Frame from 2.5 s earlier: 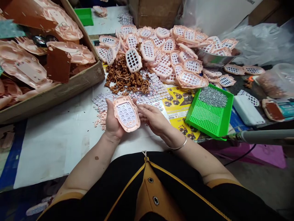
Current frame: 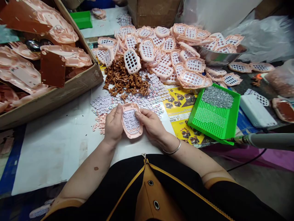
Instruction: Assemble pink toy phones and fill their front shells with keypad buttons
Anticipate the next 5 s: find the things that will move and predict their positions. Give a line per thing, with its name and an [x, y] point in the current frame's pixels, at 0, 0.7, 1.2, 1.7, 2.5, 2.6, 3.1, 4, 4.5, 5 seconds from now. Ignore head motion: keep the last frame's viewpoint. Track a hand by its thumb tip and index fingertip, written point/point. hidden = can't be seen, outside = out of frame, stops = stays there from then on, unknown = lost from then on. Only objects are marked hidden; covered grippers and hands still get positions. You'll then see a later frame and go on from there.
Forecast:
pink toy phone front shell: [131, 120] [134, 115] [210, 100] [176, 100] [175, 103] stops
pink toy phone front shell: hidden hidden [193, 63] [193, 63] [193, 63] [183, 59] [168, 62] [133, 106] [114, 111] [104, 106]
left hand: [120, 104]/[130, 105] [114, 103]/[126, 103] [176, 101]/[174, 93] [158, 99]/[157, 92] [154, 126]/[156, 121] [153, 126]/[155, 120] [149, 124]/[149, 115] [101, 103]/[125, 94] [100, 105]/[114, 98] [89, 100]/[104, 95]
right hand: [135, 113]/[132, 115] [145, 110]/[143, 118] [230, 98]/[216, 95] [190, 97]/[183, 99] [165, 65]/[173, 61] [158, 69]/[164, 63] [169, 45]/[167, 35] [135, 126]/[126, 127] [139, 102]/[136, 100] [143, 123]/[140, 116]

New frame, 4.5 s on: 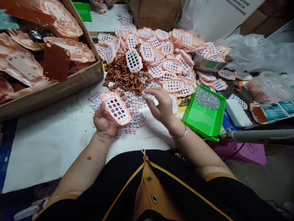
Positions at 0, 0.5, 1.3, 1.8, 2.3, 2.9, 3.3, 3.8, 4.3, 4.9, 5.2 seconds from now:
pink toy phone front shell: [116, 108] [106, 103] [68, 107] [96, 111] [121, 120] [119, 121] [115, 120] [112, 117] [111, 117] [119, 120] [124, 124]
white keypad button sheet: hidden hidden hidden hidden hidden hidden hidden [134, 124] [133, 122] [138, 124] [124, 121]
left hand: [106, 102]/[118, 95] [94, 96]/[108, 91] [36, 102]/[64, 87] [77, 105]/[97, 99] [114, 115]/[123, 105] [110, 117]/[120, 104] [102, 116]/[117, 103] [99, 115]/[115, 104] [98, 113]/[111, 102] [108, 117]/[120, 105] [116, 121]/[124, 109]
right hand: [141, 100]/[138, 98] [142, 121]/[140, 114] [130, 123]/[128, 123] [130, 123]/[129, 125] [131, 126]/[127, 124] [134, 134]/[128, 135] [137, 140]/[131, 124] [141, 132]/[136, 131] [135, 130]/[134, 119] [145, 123]/[141, 120] [135, 130]/[126, 126]

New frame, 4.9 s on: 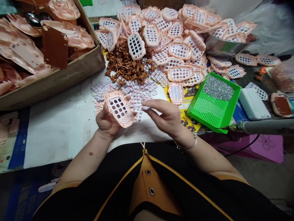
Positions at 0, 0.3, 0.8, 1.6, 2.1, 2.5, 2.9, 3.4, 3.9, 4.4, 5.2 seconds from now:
pink toy phone front shell: [119, 108] [124, 112] [123, 112] [171, 89] [176, 93] [178, 92] [183, 94] [185, 94] stops
pink toy phone front shell: [180, 74] [180, 74] [180, 74] [180, 74] [180, 74] [181, 71] [172, 66] [166, 64] [155, 75] [151, 71] [91, 118]
white keypad button sheet: [137, 111] [123, 109] [122, 110] [168, 90] [176, 93] [178, 93] [181, 94] [184, 94] [187, 95] stops
left hand: [106, 103]/[120, 93] [115, 108]/[125, 97] [114, 107]/[129, 98] [116, 104]/[131, 96] [136, 102]/[142, 93] [183, 107]/[182, 93] [185, 106]/[185, 96] [187, 111]/[188, 95] [151, 98]/[145, 93] [125, 102]/[124, 93] [80, 125]/[88, 105]
right hand: [145, 110]/[140, 107] [134, 118]/[125, 113] [127, 141]/[121, 115] [168, 100]/[163, 90] [190, 86]/[188, 73] [195, 78]/[189, 68] [186, 64]/[181, 63] [176, 72]/[172, 74] [163, 83]/[161, 83] [152, 87]/[151, 89] [121, 122]/[119, 121]

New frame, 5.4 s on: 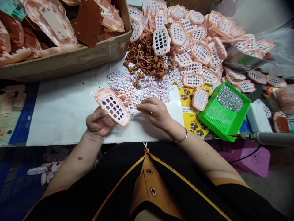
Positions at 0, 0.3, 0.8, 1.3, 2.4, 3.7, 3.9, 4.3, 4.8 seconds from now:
pink toy phone front shell: [112, 107] [121, 109] [118, 108] [122, 107] [137, 117] [147, 107] [204, 90] [207, 95] [203, 98]
pink toy phone front shell: [193, 80] [193, 80] [193, 80] [193, 80] [193, 80] [193, 80] [193, 80] [193, 80] [197, 67]
white keypad button sheet: hidden hidden [151, 109] [148, 112] [138, 116] [140, 106] [196, 88] [202, 94] [202, 95]
left hand: [107, 110]/[114, 91] [114, 111]/[122, 93] [108, 109]/[119, 94] [114, 109]/[122, 93] [131, 119]/[137, 105] [134, 110]/[145, 99] [141, 113]/[151, 101] [139, 111]/[150, 101] [137, 107]/[142, 97]
right hand: [139, 110]/[133, 109] [135, 122]/[127, 121] [152, 115]/[149, 106] [145, 120]/[149, 112] [146, 122]/[141, 120] [152, 122]/[142, 113] [194, 98]/[190, 90] [197, 98]/[196, 98] [193, 77]/[188, 80]

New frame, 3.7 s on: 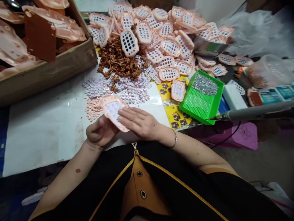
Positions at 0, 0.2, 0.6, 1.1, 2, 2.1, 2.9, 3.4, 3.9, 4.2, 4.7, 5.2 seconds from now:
pink toy phone front shell: [115, 112] [171, 84] [179, 88] [176, 91] stops
pink toy phone front shell: [169, 74] [169, 74] [169, 74] [168, 62] [53, 124] [58, 124] [93, 121] [100, 123] [101, 124] [100, 124] [96, 126] [38, 127]
white keypad button sheet: [114, 111] [169, 83] [178, 87] [178, 88] stops
white keypad button sheet: hidden hidden hidden hidden hidden hidden [116, 93] [102, 126] [100, 124] [99, 124] [94, 125] [38, 126]
left hand: [104, 117]/[120, 103] [110, 119]/[125, 104] [110, 118]/[124, 104] [108, 113]/[115, 102] [59, 127]/[61, 112] [59, 127]/[66, 111] [92, 127]/[96, 105] [98, 134]/[106, 103] [98, 135]/[108, 106] [98, 138]/[107, 105] [92, 137]/[102, 110] [21, 136]/[50, 111]
right hand: [130, 124]/[119, 117] [168, 93]/[165, 85] [173, 92]/[174, 91] [165, 73]/[162, 76] [95, 95]/[99, 96] [96, 91]/[100, 94] [121, 90]/[120, 92] [115, 134]/[107, 131] [114, 135]/[105, 131] [110, 140]/[104, 134] [107, 153]/[96, 134] [92, 123]/[94, 119]

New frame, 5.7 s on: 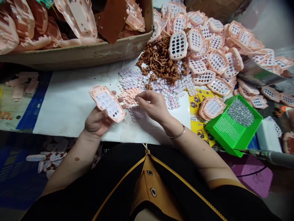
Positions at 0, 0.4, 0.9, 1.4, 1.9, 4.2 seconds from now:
pink toy phone front shell: [107, 104] [124, 109] [129, 111] [130, 110] [145, 104] [216, 102]
white keypad button sheet: [107, 103] [124, 108] [129, 110] [130, 110] [145, 103] [216, 102]
left hand: [109, 110]/[113, 91] [130, 121]/[131, 95] [131, 120]/[137, 97] [134, 122]/[136, 96] [144, 118]/[151, 100] [171, 102]/[170, 98]
right hand: [136, 98]/[134, 101] [134, 121]/[135, 121] [142, 125]/[138, 122] [137, 138]/[137, 125] [161, 123]/[153, 120] [278, 47]/[266, 48]

